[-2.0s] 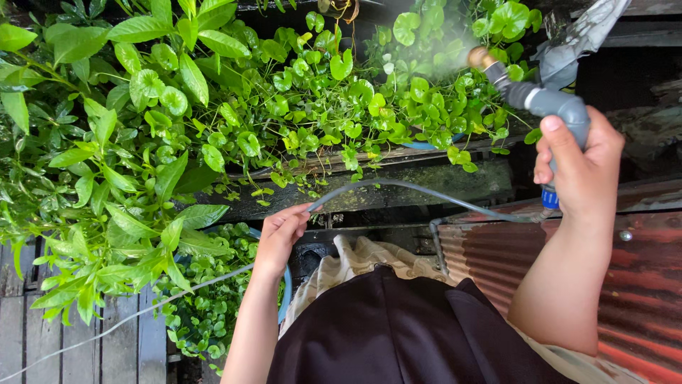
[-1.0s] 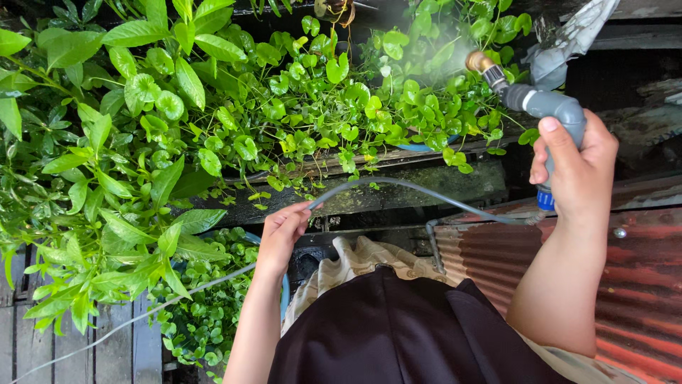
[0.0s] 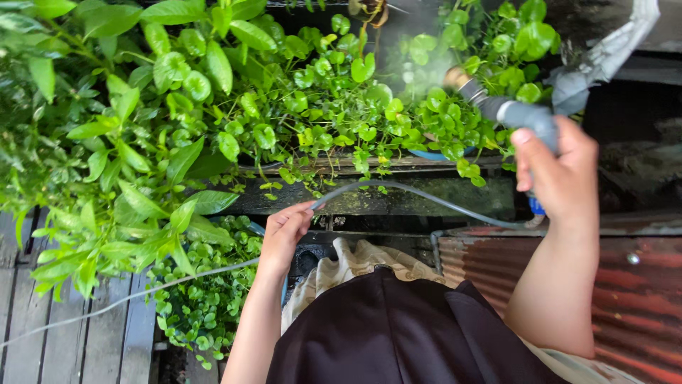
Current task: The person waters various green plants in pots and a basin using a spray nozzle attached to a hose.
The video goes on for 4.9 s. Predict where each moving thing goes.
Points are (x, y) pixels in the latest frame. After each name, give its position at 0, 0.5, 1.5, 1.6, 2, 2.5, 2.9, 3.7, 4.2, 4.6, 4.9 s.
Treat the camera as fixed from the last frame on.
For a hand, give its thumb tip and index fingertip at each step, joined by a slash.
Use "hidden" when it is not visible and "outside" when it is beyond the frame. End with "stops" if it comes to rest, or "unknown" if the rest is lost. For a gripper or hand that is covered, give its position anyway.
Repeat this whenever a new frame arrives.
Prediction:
gray spray nozzle with brass tip: (520, 115) (463, 100) (490, 145) (503, 142) (501, 155) (449, 136) (406, 132) (409, 80) (386, 108) (440, 33) (431, 45)
thin gray hose: (325, 198) (308, 209) (328, 214) (329, 214) (326, 220) (308, 215) (294, 214) (291, 200) (286, 199) stops
left hand: (305, 213)/(319, 205) (295, 226)/(308, 215) (313, 224)/(322, 217) (313, 225)/(323, 219) (306, 231)/(321, 221) (294, 228)/(306, 216) (283, 229)/(293, 215) (284, 218)/(291, 202) stops
right hand: (519, 133)/(520, 136) (463, 118)/(472, 122) (494, 159)/(500, 162) (503, 154)/(509, 160) (501, 169)/(507, 174) (448, 153)/(459, 158) (410, 153)/(420, 145) (414, 104)/(423, 97) (397, 130)/(405, 122) (442, 53)/(444, 55) (432, 66)/(436, 67)

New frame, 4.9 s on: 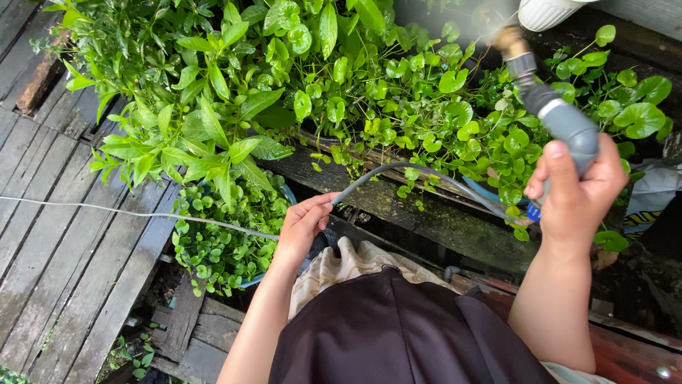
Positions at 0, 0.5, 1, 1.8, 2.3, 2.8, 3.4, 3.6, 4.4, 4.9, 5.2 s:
gray spray nozzle with brass tip: (564, 122) (531, 126) (543, 126) (631, 171) (571, 209) (566, 228) (536, 237) (490, 245) (457, 198) (459, 161) (448, 155)
thin gray hose: (343, 193) (337, 191) (330, 188) (348, 198) (351, 208) (346, 210) (340, 217) (338, 219) (316, 212) (320, 202) (312, 198)
left hand: (328, 206)/(339, 195) (322, 206)/(335, 195) (317, 202)/(330, 192) (329, 208)/(344, 203) (333, 215)/(347, 209) (330, 216)/(342, 210) (324, 220)/(337, 218) (323, 221)/(336, 219) (282, 190)/(328, 207) (312, 200)/(327, 198) (301, 203)/(321, 193)
right hand: (556, 142)/(556, 144) (525, 156)/(535, 158) (536, 168)/(540, 163) (624, 187)/(620, 184) (562, 229)/(564, 228) (557, 245)/(555, 248) (518, 246)/(526, 249) (477, 260)/(490, 263) (446, 217)/(462, 222) (449, 184)/(464, 182) (441, 175)/(454, 173)

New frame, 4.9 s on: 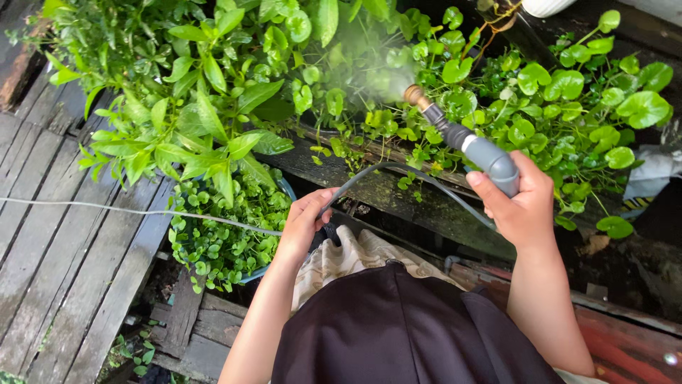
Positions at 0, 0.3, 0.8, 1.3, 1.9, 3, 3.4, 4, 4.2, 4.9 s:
gray spray nozzle with brass tip: (483, 154) (471, 147) (443, 151) (481, 131) (485, 118) (517, 76) (516, 78) (548, 100) (582, 121) outside
thin gray hose: (335, 196) (326, 193) (325, 199) (326, 198) (322, 195) (314, 187) (312, 187) (323, 191) (335, 192) (383, 211)
left hand: (325, 194)/(339, 192) (314, 199)/(333, 186) (330, 226)/(331, 192) (336, 222)/(336, 187) (331, 219)/(331, 184) (327, 218)/(324, 178) (323, 216)/(320, 179) (332, 220)/(333, 183) (338, 222)/(343, 186) (373, 233)/(388, 205)
right hand: (472, 177)/(487, 175) (465, 168)/(478, 166) (440, 174)/(457, 171) (471, 150)/(483, 147) (472, 136)/(483, 136) (495, 105)/(514, 115) (495, 108)/(512, 118) (527, 120)/(535, 127) (559, 136)/(563, 143) (660, 262)/(652, 271)

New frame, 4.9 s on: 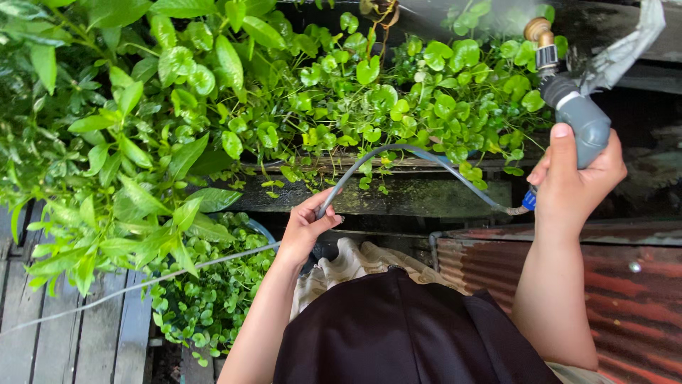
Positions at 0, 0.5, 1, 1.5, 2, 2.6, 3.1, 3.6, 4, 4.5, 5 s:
gray spray nozzle with brass tip: (578, 114) (618, 146) (590, 162) (569, 166) (536, 157) (473, 118) (432, 82) (377, 72) (356, 75) (358, 74) (391, 69)
thin gray hose: (331, 195) (346, 202) (343, 207) (341, 210) (332, 212) (303, 212) (289, 203) (276, 194) (271, 193) (272, 192) (277, 185)
left hand: (337, 220)/(339, 190) (347, 224)/(350, 196) (345, 228)/(349, 202) (343, 230)/(347, 203) (337, 230)/(340, 204) (315, 228)/(314, 203) (304, 217)/(298, 193) (293, 208)/(284, 186) (289, 206)/(279, 183) (291, 205)/(280, 182) (293, 199)/(288, 177)
right hand: (561, 124)/(561, 134) (602, 156)/(601, 161) (578, 167)/(579, 176) (557, 172)/(557, 179) (525, 164)/(527, 171) (464, 128)/(470, 135) (425, 94)/(430, 97) (374, 88)/(379, 84) (354, 93)/(361, 87) (357, 91)/(364, 87) (386, 83)/(392, 80)

